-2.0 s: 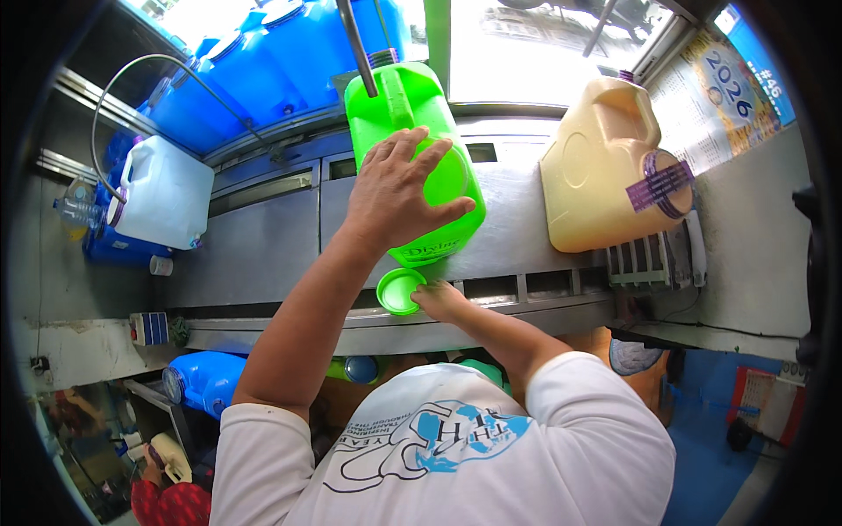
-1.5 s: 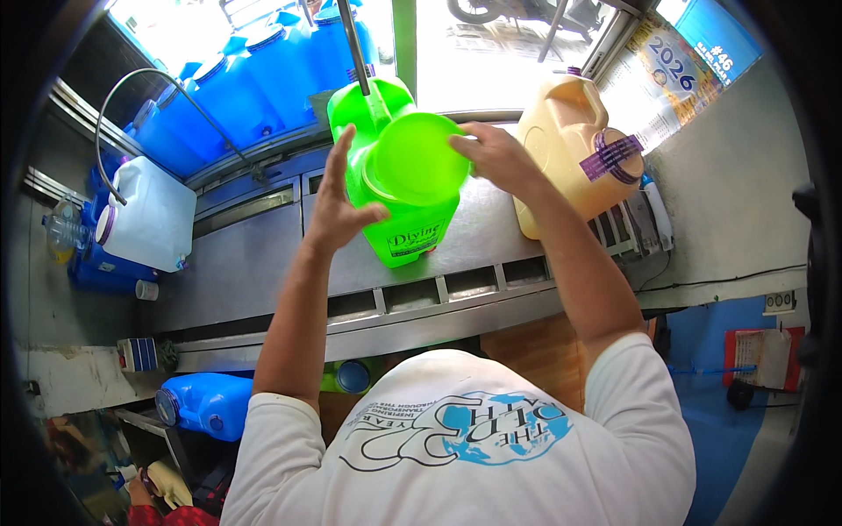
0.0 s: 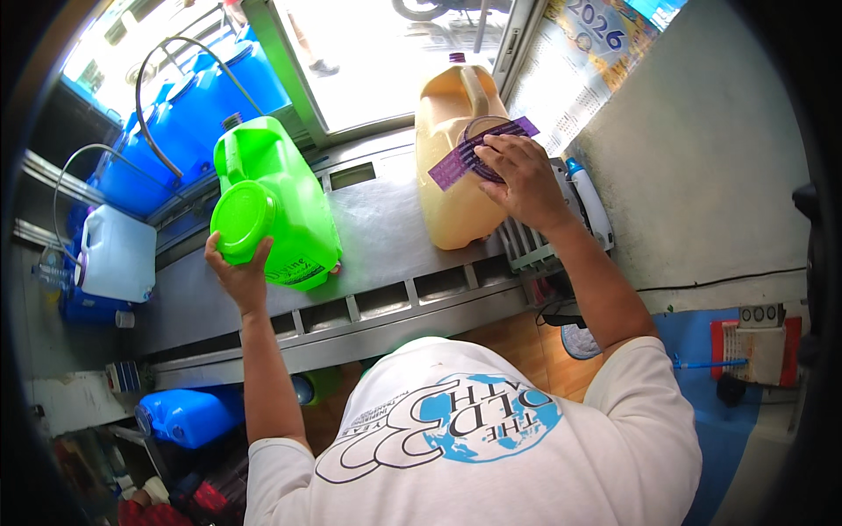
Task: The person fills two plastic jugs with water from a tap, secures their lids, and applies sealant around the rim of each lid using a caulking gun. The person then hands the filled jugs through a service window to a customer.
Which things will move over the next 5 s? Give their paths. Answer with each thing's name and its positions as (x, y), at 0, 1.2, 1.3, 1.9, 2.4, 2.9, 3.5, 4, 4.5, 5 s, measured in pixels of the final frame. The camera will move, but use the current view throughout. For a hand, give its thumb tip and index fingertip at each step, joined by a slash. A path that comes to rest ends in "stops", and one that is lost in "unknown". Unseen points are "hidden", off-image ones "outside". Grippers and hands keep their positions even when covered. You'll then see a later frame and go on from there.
purple shrink seal band: (480, 153) (266, 202) (257, 192) (264, 250) (242, 221) (246, 224) (249, 220) (245, 221) (246, 220) hidden
white heat gun with blue nozzle: (589, 204) (589, 204) (589, 204) (589, 204) (589, 204) (589, 204) (592, 199) (501, 184) (358, 214) (345, 192)
left hand: (267, 240)/(219, 234) (286, 264)/(223, 231) (274, 262)/(218, 215) (274, 285)/(244, 255) (225, 242)/(216, 221) (249, 202)/(232, 165) (267, 213)/(252, 168) (269, 239)/(251, 167) (264, 239)/(251, 175) unknown
right hand: (489, 180)/(482, 153) (271, 198)/(271, 192) (262, 192)/(264, 187) (284, 261)/(283, 254) (277, 198)/(284, 193) (406, 124)/(410, 106) (594, 225)/(606, 215) (550, 241)/(520, 205) (403, 216)/(376, 204) (384, 200)/(363, 183)

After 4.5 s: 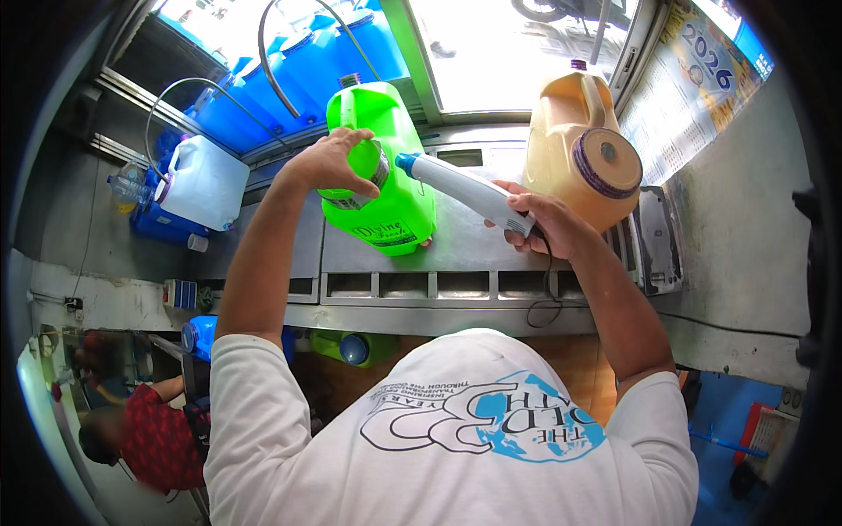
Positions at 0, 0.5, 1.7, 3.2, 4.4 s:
white heat gun with blue nozzle: (467, 192) (459, 167) (440, 167) (372, 112) (366, 172)
right hand: (511, 204)/(485, 187) (496, 184)/(476, 165) (502, 187)/(486, 161) (442, 115)/(436, 92) (490, 179)/(472, 142)

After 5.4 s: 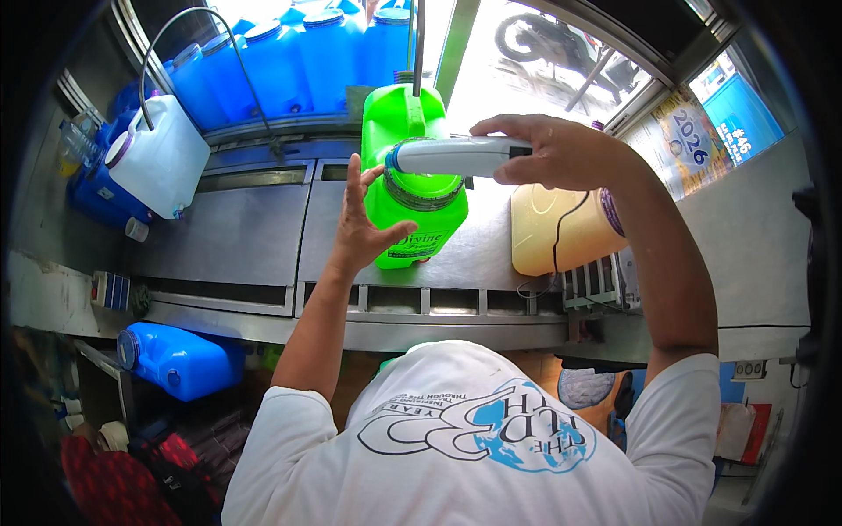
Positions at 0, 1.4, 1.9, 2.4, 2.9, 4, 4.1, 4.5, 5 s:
white heat gun with blue nozzle: (460, 156) (509, 237) (493, 251) (509, 240) (533, 216) (485, 257) (500, 250) (517, 231) (517, 138)
left hand: (417, 228)/(354, 154) (371, 160)/(358, 136) (364, 166)/(349, 140) (368, 174)/(351, 150) (382, 188)/(360, 152) (398, 220)/(364, 174) (410, 222)/(364, 174) (443, 213)/(370, 144) (379, 181)/(333, 118)
right hand: (499, 180)/(483, 140) (539, 276)/(529, 238) (532, 285)/(521, 245) (546, 274)/(536, 234) (562, 259)/(552, 216) (507, 311)/(513, 264) (518, 304)/(524, 256) (548, 279)/(545, 236) (562, 153)/(539, 124)

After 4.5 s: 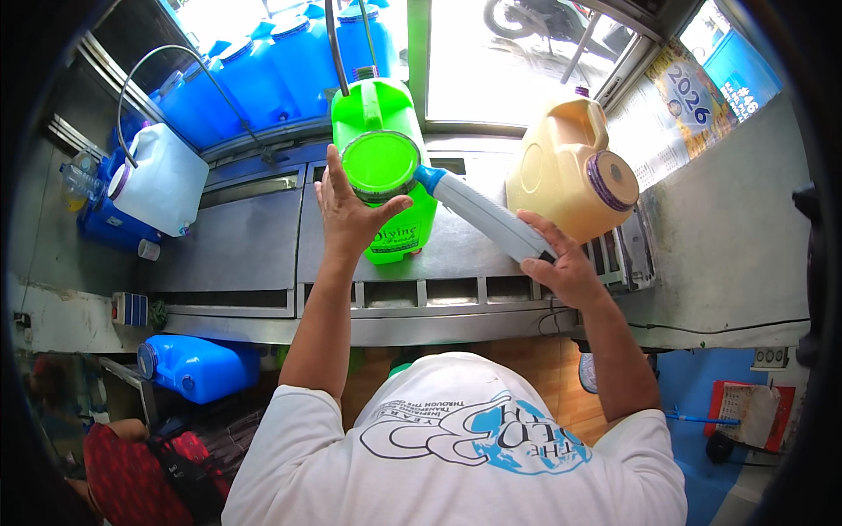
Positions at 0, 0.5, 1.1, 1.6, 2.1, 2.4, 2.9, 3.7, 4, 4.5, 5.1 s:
white heat gun with blue nozzle: (487, 216) (470, 117) (461, 206) (498, 196) (495, 147) (473, 117) (454, 69) (437, 72) (429, 68) (433, 67) (426, 56)
left hand: (410, 205)/(329, 147) (345, 181)/(297, 127) (381, 251)/(322, 164) (378, 225)/(323, 150) (384, 235)/(337, 139) (354, 218)/(317, 126) (363, 81)/(352, 70) (354, 77)/(347, 67) (361, 77)/(355, 69) (352, 73)/(353, 70) (365, 81)/(354, 73)
right hand: (525, 264)/(519, 217) (515, 124)/(493, 97) (534, 239)/(499, 185) (551, 229)/(528, 191) (551, 162)/(523, 132) (528, 118)/(492, 95) (491, 74)/(477, 62) (470, 77)/(457, 64) (460, 72)/(449, 59) (460, 72)/(449, 59) (452, 52)/(443, 44)

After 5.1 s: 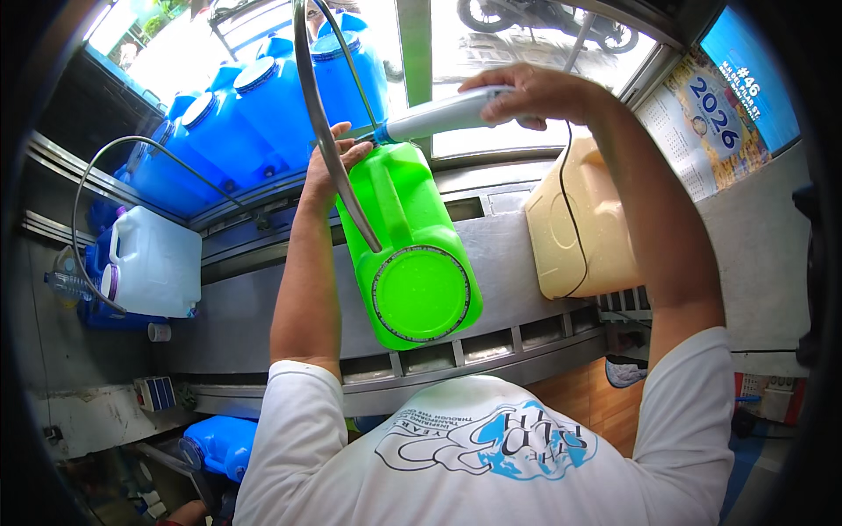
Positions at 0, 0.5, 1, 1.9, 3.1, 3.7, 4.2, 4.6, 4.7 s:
white heat gun with blue nozzle: (445, 114) (439, 138) (439, 86) (456, 98) (678, 280) stops
left hand: (365, 142)/(346, 126) (335, 128)/(344, 127) (359, 142)/(353, 120) (371, 139)/(369, 120) (377, 141)/(357, 145) (428, 320)/(382, 246) (381, 319)/(299, 271) (450, 298)/(368, 251) (438, 312)/(379, 253)
right hand: (485, 118)/(463, 95) (491, 152)/(465, 120) (461, 90)/(444, 67) (489, 103)/(466, 83) (689, 296)/(694, 285) (430, 260)/(422, 229) (452, 243)/(438, 229) (419, 231)/(403, 224) (420, 246)/(409, 231)

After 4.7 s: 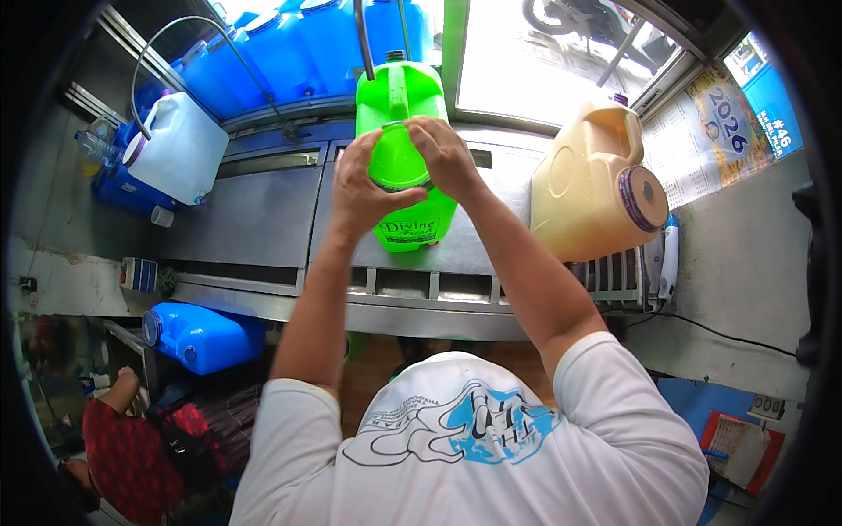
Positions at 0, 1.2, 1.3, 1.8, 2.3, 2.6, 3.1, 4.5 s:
green plastic jug: (405, 155) (405, 155) (405, 155) (405, 155) (405, 155) (405, 155) (405, 155) (513, 135)
round green lid: (397, 155) (397, 155) (397, 155) (397, 155) (397, 155) (397, 155) (397, 155) (518, 130)
purple shrink seal band: (397, 159) (397, 159) (397, 159) (397, 159) (397, 159) (397, 159) (397, 159) (518, 133)
metal-framed sliding window pane: (559, 59) (559, 59) (559, 59) (546, 35) (404, 20) (369, 24) stops
small coin: (647, 192) (647, 192) (647, 192) (647, 192) (647, 192) (649, 191) (651, 188) (529, 95)
left hand: (416, 199)/(377, 129) (413, 214)/(414, 140) (412, 214)/(412, 140) (438, 213)/(417, 141) (416, 215)/(418, 143) (406, 214)/(417, 150) (408, 210)/(401, 132) (480, 212)/(451, 154)
right hand: (413, 129)/(409, 125) (397, 59)/(394, 60) (394, 61)/(394, 61) (460, 2)/(462, 13) (540, 1)/(567, 6) (563, 63)/(565, 58) (644, 199)/(643, 185) (527, 109)/(535, 103)

